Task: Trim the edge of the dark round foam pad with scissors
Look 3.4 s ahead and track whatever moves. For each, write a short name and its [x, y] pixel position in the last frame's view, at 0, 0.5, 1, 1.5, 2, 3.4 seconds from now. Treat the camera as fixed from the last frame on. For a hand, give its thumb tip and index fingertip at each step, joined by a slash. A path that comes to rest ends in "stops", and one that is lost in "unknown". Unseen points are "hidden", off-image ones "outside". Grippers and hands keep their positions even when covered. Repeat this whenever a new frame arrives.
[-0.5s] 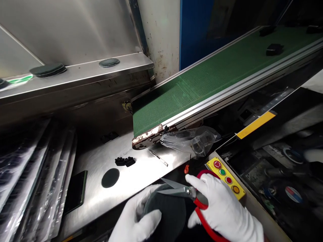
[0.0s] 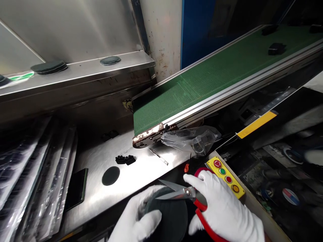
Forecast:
dark round foam pad stack: [167, 214] [164, 216] [164, 217] [166, 218] hidden [166, 223]
left hand: [165, 211]/[170, 194] [161, 207]/[167, 195] [164, 209]/[172, 186] [166, 216]/[173, 190] unknown
right hand: [189, 231]/[185, 178] [189, 225]/[188, 194] [186, 226]/[185, 183] [188, 228]/[185, 181] [188, 241]/[183, 192] [191, 215]/[182, 185]

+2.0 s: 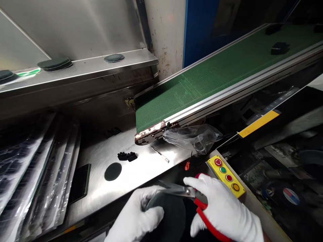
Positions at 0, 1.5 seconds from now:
right hand: [188, 234]/[184, 187] [192, 209]/[183, 180]

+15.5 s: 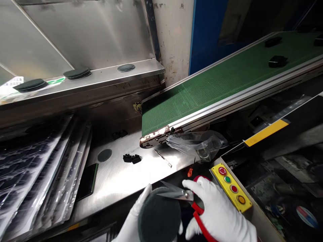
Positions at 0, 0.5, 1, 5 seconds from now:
red-handled scissors: [188, 196] [187, 200] [187, 201] [135, 157]
dark round foam pad stack: [160, 216] [160, 223] [160, 231] [89, 152]
left hand: [158, 186]/[173, 201] [156, 189]/[170, 219] [158, 191]/[165, 226] [86, 150]/[98, 143]
right hand: [187, 238]/[182, 184] [186, 231]/[184, 202] [186, 226]/[199, 212] unknown

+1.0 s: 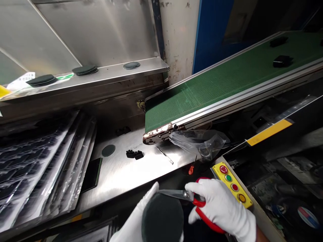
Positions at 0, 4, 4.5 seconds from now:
red-handled scissors: [188, 196] [138, 153] [138, 153]
dark round foam pad stack: [163, 219] [95, 145] [87, 157]
left hand: [160, 184]/[168, 215] [93, 144]/[103, 137] [56, 156]/[89, 140]

